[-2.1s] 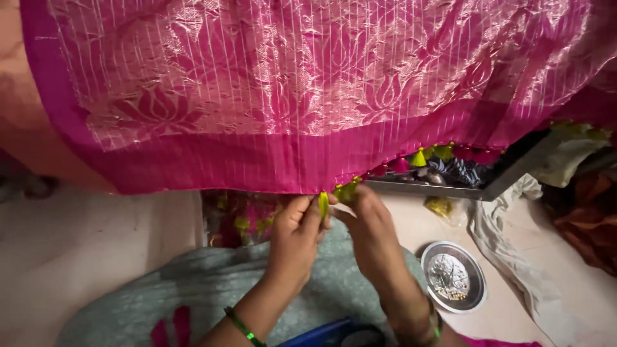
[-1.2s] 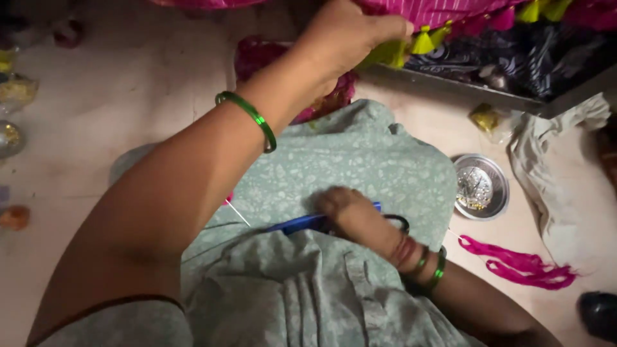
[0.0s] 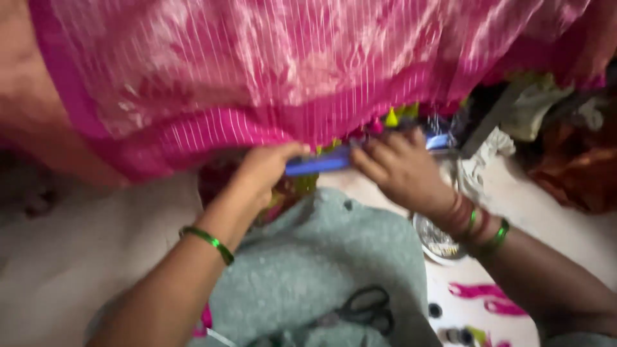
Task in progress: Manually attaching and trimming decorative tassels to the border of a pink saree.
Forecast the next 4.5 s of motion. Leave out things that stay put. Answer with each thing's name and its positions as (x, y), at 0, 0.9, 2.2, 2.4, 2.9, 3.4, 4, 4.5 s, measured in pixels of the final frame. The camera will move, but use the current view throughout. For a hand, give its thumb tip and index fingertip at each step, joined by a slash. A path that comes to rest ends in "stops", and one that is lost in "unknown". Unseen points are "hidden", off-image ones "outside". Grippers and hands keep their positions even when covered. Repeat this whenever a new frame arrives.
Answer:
blue plastic comb: (352, 157) (350, 148) (324, 277) stops
lime green thread tassel: (305, 181) (297, 185) (306, 188) (311, 192) (305, 179) (312, 197) hidden hidden
left hand: (302, 147)/(309, 154) (297, 154)/(304, 163) (305, 195)/(313, 198) (313, 201)/(304, 184) (305, 182)/(304, 182) (312, 171)/(317, 172) (313, 151)/(314, 129) (331, 163)/(331, 161)
right hand: (369, 167)/(353, 149) (358, 154)/(338, 144) (318, 177)/(309, 176) (318, 175)/(312, 180) (315, 174)/(307, 163) (323, 186)/(312, 192) (224, 127)/(220, 113) outside

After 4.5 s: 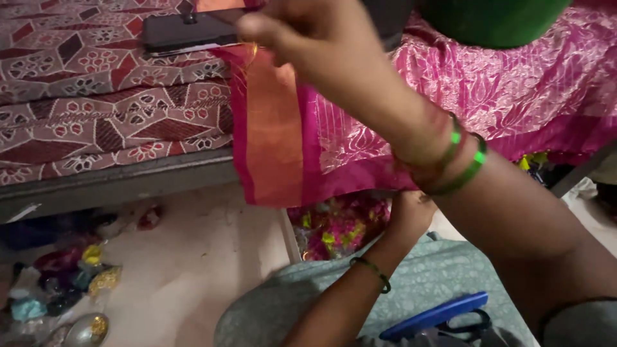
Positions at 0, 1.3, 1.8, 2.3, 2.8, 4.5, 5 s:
lime green thread tassel: hidden (426, 218) (426, 211) hidden hidden (423, 209) (424, 205)
thin gold thread: (251, 50) (410, 213) (413, 213) (432, 259) (422, 211) (424, 226) (432, 219)
left hand: (445, 193)/(442, 190) (416, 193)/(425, 197) (418, 192)/(426, 197) (423, 202)/(431, 201) (425, 199)/(431, 201) (417, 186)/(425, 192) (424, 190)/(427, 197)
right hand: (249, 29)/(256, 37) (530, 212)/(515, 213) outside (445, 240)/(431, 207) (445, 240)/(431, 207) unknown

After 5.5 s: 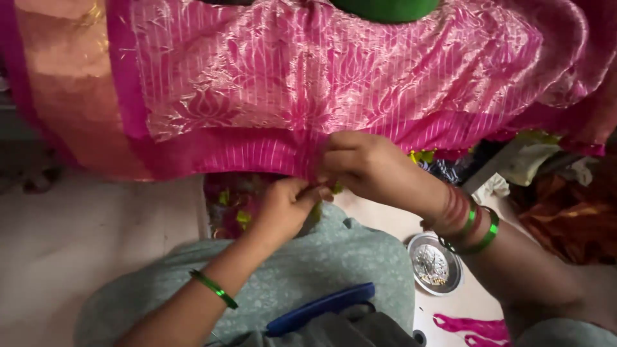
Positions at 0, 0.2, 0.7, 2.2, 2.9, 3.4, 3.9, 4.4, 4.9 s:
lime green thread tassel: (314, 210) (311, 193) (313, 212) (298, 199) (323, 191) (324, 189) (316, 199) (318, 189) (324, 188)
thin gold thread: (319, 183) (309, 176) (324, 185) (305, 186) (326, 185) (326, 186) (322, 183) (318, 181) (324, 184)
left hand: (325, 192)/(323, 190) (317, 187)/(319, 182) (323, 191)/(323, 193) (318, 194)/(315, 192) (322, 193)/(322, 188) (323, 191)/(316, 187) (307, 181)/(308, 188) (317, 186)/(312, 186) (319, 194)/(315, 187)
right hand: (332, 176)/(325, 169) (315, 178)/(311, 168) (329, 175)/(327, 165) (337, 192)/(317, 183) (336, 182)/(332, 184) (335, 191)/(330, 190) (330, 184)/(327, 187) (324, 185)/(324, 182) (343, 192)/(333, 184)

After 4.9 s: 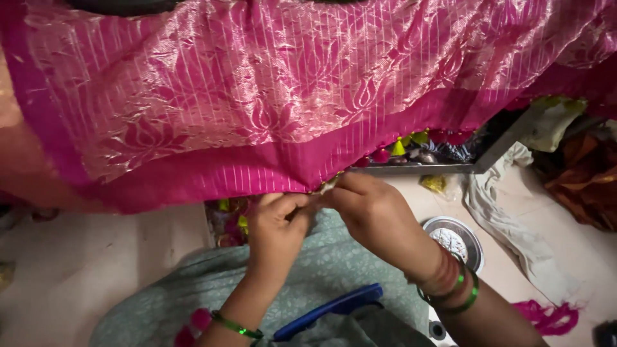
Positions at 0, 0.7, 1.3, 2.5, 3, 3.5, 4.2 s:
lime green thread tassel: (316, 198) (306, 201) (315, 200) (309, 201) (312, 197) (308, 204) (321, 212)
thin gold thread: (316, 194) (304, 190) (318, 193) (312, 188) (323, 194) (305, 189) (330, 202)
left hand: (313, 203)/(308, 195) (304, 201)/(302, 195) (316, 214)/(316, 208) (302, 188)/(295, 191) (316, 191)/(319, 185) (300, 194)/(301, 192) (324, 206)/(321, 203)
right hand: (336, 202)/(324, 195) (318, 199)/(307, 184) (327, 181)/(328, 176) (341, 199)/(323, 191) (337, 202)/(332, 195) (315, 198)/(315, 179) (339, 204)/(335, 198)

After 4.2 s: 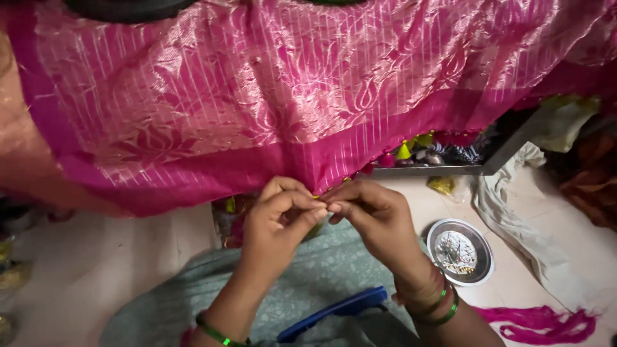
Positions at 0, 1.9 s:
lime green thread tassel: (317, 217) (310, 180)
left hand: (320, 211)/(317, 208) (298, 183)/(294, 186)
right hand: (335, 209)/(332, 203) (438, 328)/(440, 318)

